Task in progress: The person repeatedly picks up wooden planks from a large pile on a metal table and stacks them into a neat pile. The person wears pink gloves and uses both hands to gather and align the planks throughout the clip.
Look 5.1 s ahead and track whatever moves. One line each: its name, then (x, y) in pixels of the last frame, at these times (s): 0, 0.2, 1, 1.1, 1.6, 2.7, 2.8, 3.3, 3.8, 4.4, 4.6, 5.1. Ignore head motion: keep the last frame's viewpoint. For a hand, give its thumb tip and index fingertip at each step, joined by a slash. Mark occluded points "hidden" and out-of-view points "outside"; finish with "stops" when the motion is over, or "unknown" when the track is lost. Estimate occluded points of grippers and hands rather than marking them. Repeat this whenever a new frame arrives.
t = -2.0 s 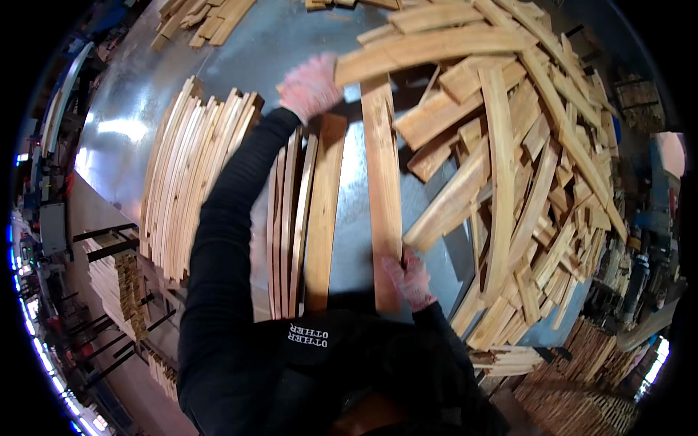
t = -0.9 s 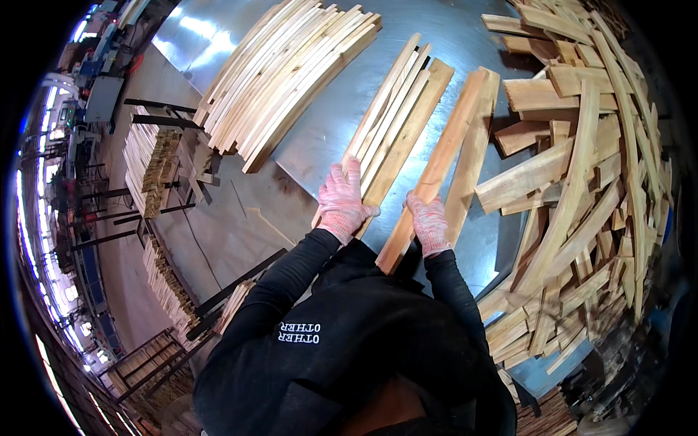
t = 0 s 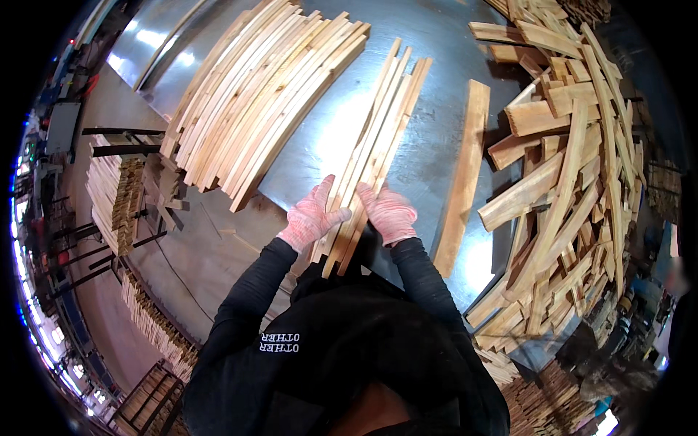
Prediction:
bundle of wooden planks: (369, 158) (364, 159) (376, 175) (376, 175) (366, 159) (342, 140) (336, 138) (346, 149) (346, 143) (366, 146) (367, 150) (388, 154)
pale wooden plank: hidden (347, 143) (386, 109) (341, 107) (310, 124) (310, 124) (310, 124) (310, 124) (310, 124) hidden hidden hidden
small bunch of wooden planks: hidden hidden (434, 174) (433, 173) (452, 181) (441, 169) (423, 151) (265, 67) (236, 88) stops
tan wooden plank: hidden hidden hidden hidden hidden hidden hidden (433, 71) (423, 135) (394, 150) (396, 151) hidden
knotty wooden plank: hidden hidden hidden hidden hidden hidden hidden hidden hidden (339, 137) (339, 140) (326, 120)
left hand: (350, 214)/(326, 175) (335, 205)/(327, 180) (357, 207)/(340, 171) (323, 187)/(308, 160) (343, 193)/(337, 191) (328, 194)/(305, 167) (322, 186)/(294, 154) (224, 129)/(204, 104) (277, 205)/(267, 186) (295, 221)/(288, 217) (300, 233)/(295, 229) (302, 229)/(291, 216)
right hand: (357, 192)/(392, 175) (344, 185)/(399, 162) (412, 193)/(409, 190) (412, 191)/(412, 191) (441, 203)/(464, 202) (430, 232)/(456, 205) (426, 232)/(451, 197) (426, 99)/(463, 79) (394, 186)/(408, 188) (353, 195)/(380, 175) (354, 187)/(400, 168) (365, 188)/(403, 172)

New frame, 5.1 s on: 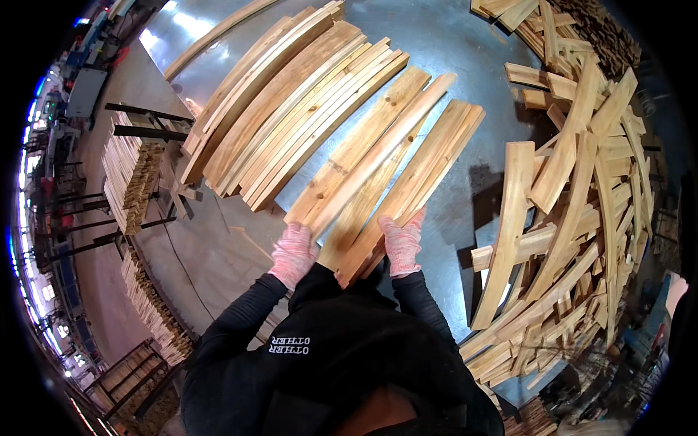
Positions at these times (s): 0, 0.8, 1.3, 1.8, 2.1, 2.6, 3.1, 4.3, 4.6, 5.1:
bundle of wooden planks: (409, 185) (436, 177) (425, 183) (414, 204) (414, 204) (414, 204) (421, 173) (375, 184) (353, 163) (331, 159)
knotty wooden plank: (354, 147) (354, 147) (366, 155) hidden hidden hidden hidden hidden hidden hidden
wide wooden plank: (510, 229) (510, 229) (510, 229) (431, 47) (318, 126) (316, 131) (316, 131) (316, 131) hidden hidden
yellowish wooden plank: hidden hidden hidden hidden hidden hidden (471, 228) (471, 228) (471, 228) (456, 249)
left hand: (316, 246)/(307, 232) (379, 268)/(375, 231) (350, 210)/(343, 177) (258, 160)/(230, 110) (244, 145)/(235, 105) (246, 139)/(228, 104) (402, 199)/(369, 172) (347, 203)/(374, 202) (304, 215)/(301, 212) (371, 243)/(368, 207)
right hand: (382, 217)/(420, 206) (408, 212)/(453, 202) (392, 206)/(452, 187) (434, 123)/(438, 104) (368, 92)/(343, 90) (368, 109)/(387, 79) (407, 219)/(421, 209) (384, 214)/(405, 190) (343, 166)/(382, 160) (424, 251)/(456, 232)

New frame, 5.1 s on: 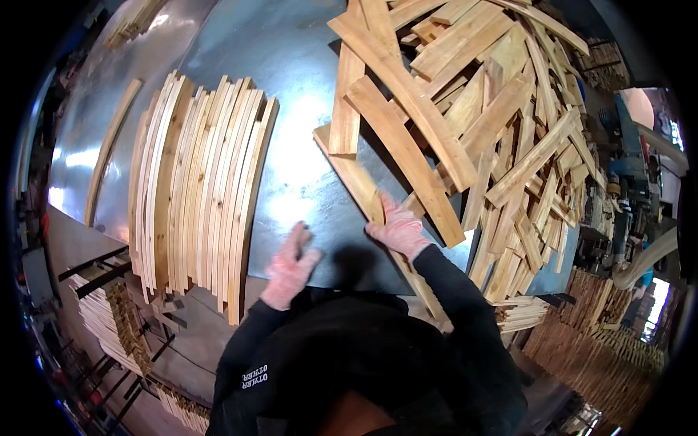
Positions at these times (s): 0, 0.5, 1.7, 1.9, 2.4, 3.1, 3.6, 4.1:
yellowish wooden plank: (376, 213) (431, 236) (330, 207) (327, 201) (363, 196) hidden hidden hidden
long wooden plank: (412, 98) (387, 113) hidden hidden hidden hidden hidden hidden
bundle of wooden planks: hidden hidden (327, 28) (340, 125) (343, 171) (353, 189) (360, 187) (348, 185)
tan wooden plank: (349, 82) (349, 82) (349, 82) (349, 82) (390, 72) hidden hidden hidden
pale wide wooden plank: hidden hidden hidden hidden (498, 116) (486, 101) (390, 190) (377, 195)
left hand: (317, 254)/(297, 225) (356, 218)/(357, 210) (358, 210)/(356, 208) (344, 208)/(342, 201) (355, 204)/(340, 191) (356, 185)/(346, 177) (362, 173)/(346, 176) (323, 146)/(298, 148)
right hand: (369, 228)/(387, 193) (416, 154)/(429, 138) (345, 87)/(361, 70) (374, 201)/(389, 169) (365, 102)/(387, 83) (494, 123)/(496, 84) (386, 167)/(407, 130) (369, 215)/(373, 181)

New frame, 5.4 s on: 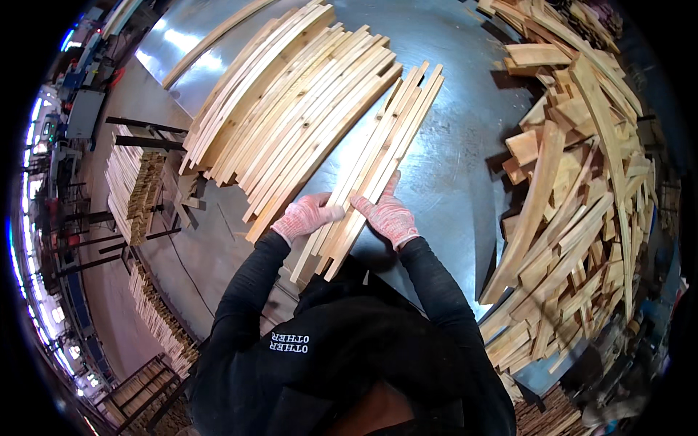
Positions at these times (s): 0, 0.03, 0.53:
bundle of wooden planks: (369, 169) (368, 168) (346, 150)
left hand: (339, 204)/(334, 199) (337, 207)/(332, 201) (235, 135)/(225, 124)
right hand: (355, 198)/(402, 176) (354, 197)/(401, 176) (328, 182)/(372, 172)

